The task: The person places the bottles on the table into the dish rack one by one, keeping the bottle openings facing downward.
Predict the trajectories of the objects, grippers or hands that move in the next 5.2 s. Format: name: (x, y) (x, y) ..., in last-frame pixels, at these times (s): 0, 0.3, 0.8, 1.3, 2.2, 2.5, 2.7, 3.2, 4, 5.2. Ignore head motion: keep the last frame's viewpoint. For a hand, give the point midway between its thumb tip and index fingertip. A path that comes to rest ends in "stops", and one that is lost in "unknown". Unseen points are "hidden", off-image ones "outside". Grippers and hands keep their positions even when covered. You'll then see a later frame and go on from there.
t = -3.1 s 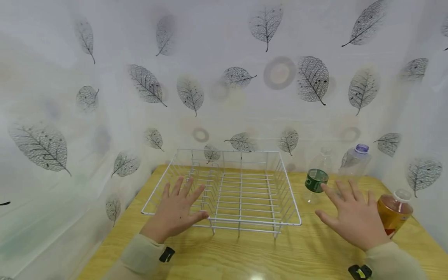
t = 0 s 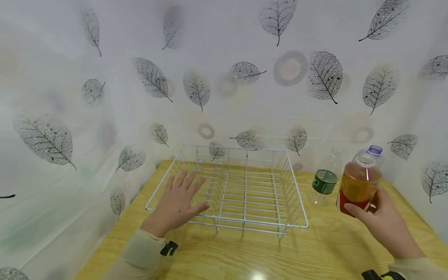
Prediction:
bottle with red and gold label: (359, 185) (333, 179) (279, 182) (256, 191) (254, 192) (259, 188) (262, 184) (266, 179) (270, 184) (273, 182)
left hand: (207, 191) (214, 189) (242, 185) (257, 193) (255, 194) (255, 190) (256, 187) (263, 183) (261, 189) (200, 186)
right hand: (354, 193) (332, 185) (288, 182) (267, 191) (262, 191) (266, 181) (272, 173) (273, 166) (270, 175) (272, 173)

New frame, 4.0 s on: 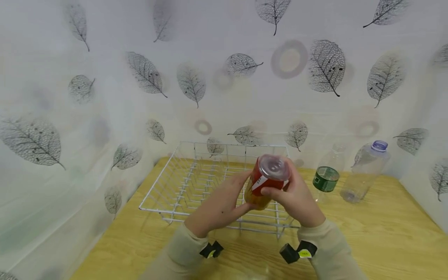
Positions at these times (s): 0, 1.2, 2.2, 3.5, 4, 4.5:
bottle with red and gold label: (265, 184) (268, 182) (274, 176) (232, 140) (228, 150) (228, 149)
left hand: (256, 189) (195, 185) (158, 176) (159, 177) unknown
right hand: (265, 174) (268, 172) (276, 165) (235, 126) (231, 138) (234, 138)

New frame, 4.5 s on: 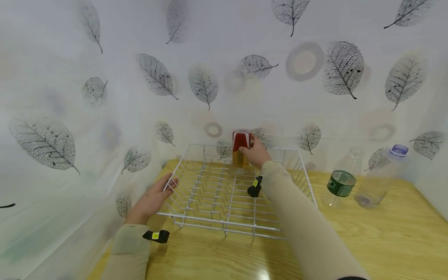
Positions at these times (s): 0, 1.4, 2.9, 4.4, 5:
clear bottle with green label: (343, 179) (343, 179) (342, 179) (271, 204) (255, 216)
left hand: (171, 180) (171, 180) (171, 180) (271, 209) (271, 216)
right hand: (245, 141) (309, 131) (334, 192) (287, 208) (270, 218)

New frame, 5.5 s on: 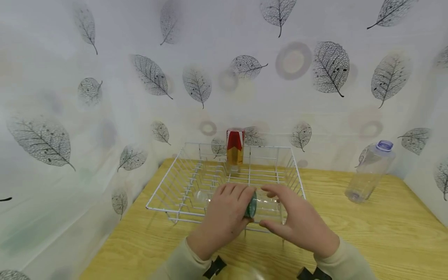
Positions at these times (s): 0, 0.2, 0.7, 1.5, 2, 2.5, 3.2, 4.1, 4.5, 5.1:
clear bottle with green label: (243, 203) (243, 198) (251, 193) (257, 192) (283, 178) (287, 176) (286, 170) (268, 137) (259, 144) (254, 144)
left hand: (255, 206) (254, 200) (256, 194) (258, 193) (219, 170) (174, 172) (164, 177) stops
right hand: (261, 205) (266, 199) (260, 194) (253, 184) (285, 163) (293, 159) (293, 153) (274, 112) (261, 118) (256, 128)

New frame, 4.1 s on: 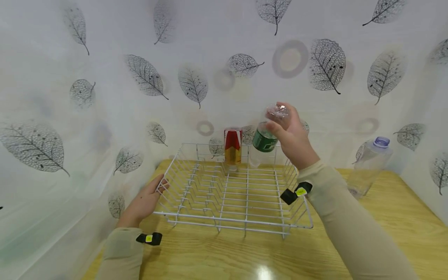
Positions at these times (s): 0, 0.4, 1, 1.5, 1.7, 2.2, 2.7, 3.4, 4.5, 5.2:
clear bottle with green label: (266, 137) (257, 143) stops
clear bottle with purple neck: (367, 168) (367, 168) (367, 168) (367, 168) (367, 168) (367, 168) (367, 168) (367, 168) (367, 168) (359, 158)
right hand: (272, 111) (258, 117) (253, 127) (255, 134) (257, 132) (278, 132) (313, 138) (387, 165) (358, 178) (349, 170)

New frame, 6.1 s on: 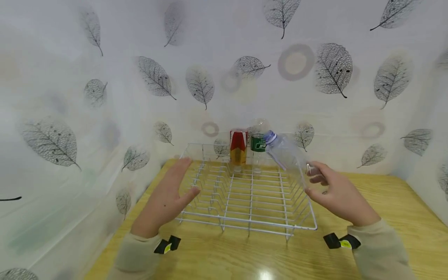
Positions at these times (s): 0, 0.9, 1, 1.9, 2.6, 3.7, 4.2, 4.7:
clear bottle with purple neck: (288, 156) (258, 197) (256, 197) (254, 202) (258, 193) (277, 196) stops
left hand: (196, 174) (263, 197) (264, 197) (261, 203) (258, 195) (274, 197) stops
right hand: (304, 175) (277, 199) (275, 200) (269, 204) (280, 184) (272, 193) stops

